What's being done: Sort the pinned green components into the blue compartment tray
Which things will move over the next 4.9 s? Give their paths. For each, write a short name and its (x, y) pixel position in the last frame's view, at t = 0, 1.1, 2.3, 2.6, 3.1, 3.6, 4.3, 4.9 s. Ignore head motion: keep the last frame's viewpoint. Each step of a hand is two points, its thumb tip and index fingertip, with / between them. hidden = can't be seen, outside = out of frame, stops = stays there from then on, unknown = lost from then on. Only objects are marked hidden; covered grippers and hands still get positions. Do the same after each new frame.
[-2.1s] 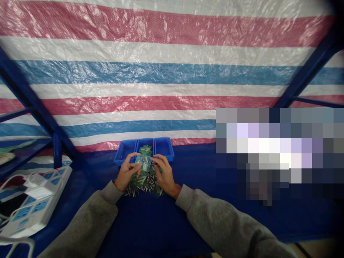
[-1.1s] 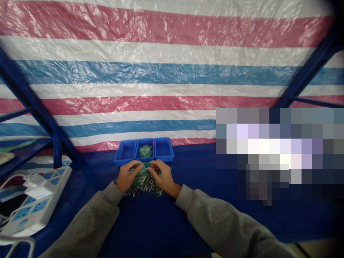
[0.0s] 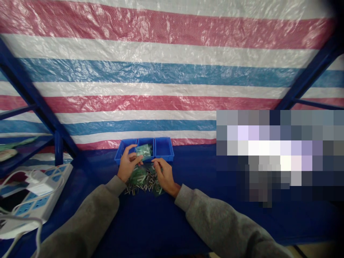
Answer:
pile of metal pins and green boards: (144, 181) (144, 181) (143, 179) (144, 179) (144, 177) (145, 176) stops
left hand: (142, 156)/(137, 146) (143, 171)/(144, 166) (139, 199)/(143, 168) (140, 194)/(142, 168) (143, 188)/(144, 167) (143, 184)/(145, 167) (142, 181)/(145, 167) (142, 180)/(145, 167)
right hand: (157, 163)/(151, 162) (150, 187)/(152, 179) (150, 202)/(148, 167) (148, 200)/(146, 168) unknown

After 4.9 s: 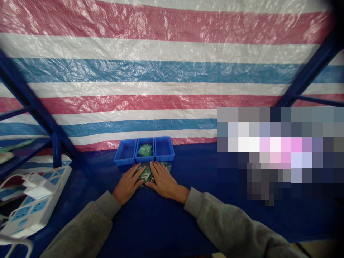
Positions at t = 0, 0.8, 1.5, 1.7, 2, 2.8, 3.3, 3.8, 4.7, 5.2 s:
small metal pin: hidden hidden hidden hidden (138, 157) (147, 164) (148, 162) (148, 164) stops
left hand: (143, 181)/(145, 168) (142, 181)/(144, 168) (137, 174)/(141, 171) (140, 169)/(142, 167) (136, 159)/(139, 157) (143, 166)/(145, 165) (145, 163)/(145, 162) (146, 166)/(147, 166) stops
right hand: (146, 185)/(150, 164) (146, 185)/(150, 164) (144, 195)/(146, 190) (144, 192)/(146, 189) (150, 177)/(149, 178) (152, 165)/(150, 163) (153, 163)/(151, 163) (154, 163)/(152, 165) stops

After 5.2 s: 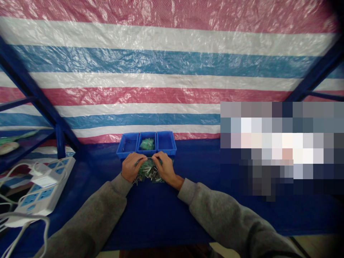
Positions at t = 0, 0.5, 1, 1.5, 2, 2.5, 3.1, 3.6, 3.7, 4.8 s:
left hand: (146, 159)/(146, 159) (145, 160)/(145, 160) (141, 156)/(141, 156) (146, 159)/(147, 158) (143, 158)/(146, 152) (144, 159)/(146, 152) (147, 161)/(146, 166) (144, 160)/(142, 172) stops
right hand: (154, 158)/(152, 160) (153, 160)/(151, 161) (155, 157)/(150, 159) (156, 157)/(151, 159) (156, 157)/(152, 159) (150, 163)/(148, 163) (156, 157)/(153, 161) (151, 162)/(151, 165) (152, 162)/(152, 168) (151, 163)/(152, 168)

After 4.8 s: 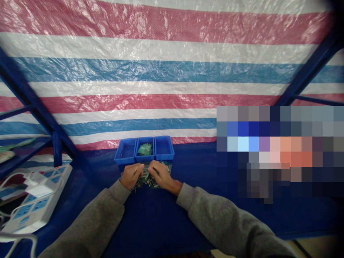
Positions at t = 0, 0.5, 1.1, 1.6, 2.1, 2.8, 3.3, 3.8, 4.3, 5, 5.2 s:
left hand: (142, 166)/(141, 177) (146, 170)/(148, 168) (143, 165)/(140, 175) (142, 165)/(143, 169) (146, 169)/(147, 170) (143, 169)/(143, 177) (146, 168)/(146, 166) (143, 166)/(144, 167) (144, 167)/(144, 168) (139, 165)/(141, 164) (139, 165)/(142, 162)

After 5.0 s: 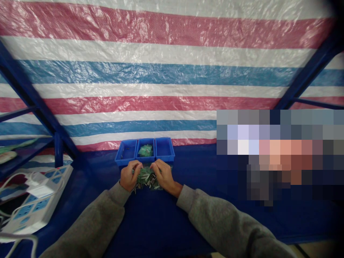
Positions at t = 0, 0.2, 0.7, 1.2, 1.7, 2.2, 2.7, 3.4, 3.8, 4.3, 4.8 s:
left hand: (140, 166)/(141, 165) (140, 166)/(142, 163) (143, 167)/(147, 161) (143, 166)/(145, 165) (144, 167)/(144, 165) (146, 168)/(146, 170) (146, 169)/(146, 168) (145, 169)/(145, 172) (146, 170)/(145, 172) (146, 169)/(145, 165) (145, 169)/(143, 175)
right hand: (154, 165)/(151, 170) (154, 165)/(151, 171) (154, 165)/(151, 170) (155, 165)/(151, 170) (148, 172)/(147, 172) (153, 166)/(152, 172) (151, 169)/(153, 177) (151, 169)/(153, 177) (152, 167)/(155, 177) (152, 168)/(155, 177) (151, 168)/(150, 170)

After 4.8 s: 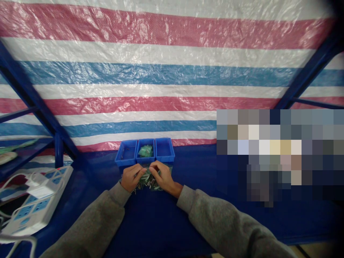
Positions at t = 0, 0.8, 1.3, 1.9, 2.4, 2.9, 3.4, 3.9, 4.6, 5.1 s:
small metal pin: (147, 168) (148, 167) (147, 166) (146, 163) (148, 163) (146, 166) (146, 165) (130, 150) (127, 153) (127, 153)
left hand: (145, 170)/(143, 175) (145, 169)/(145, 168) (145, 168)/(145, 168) (142, 165)/(142, 165) (142, 165)/(147, 161) (143, 166)/(145, 161) (144, 167)/(145, 163) (129, 154)/(128, 151) (146, 174)/(142, 171) (144, 173)/(141, 173)

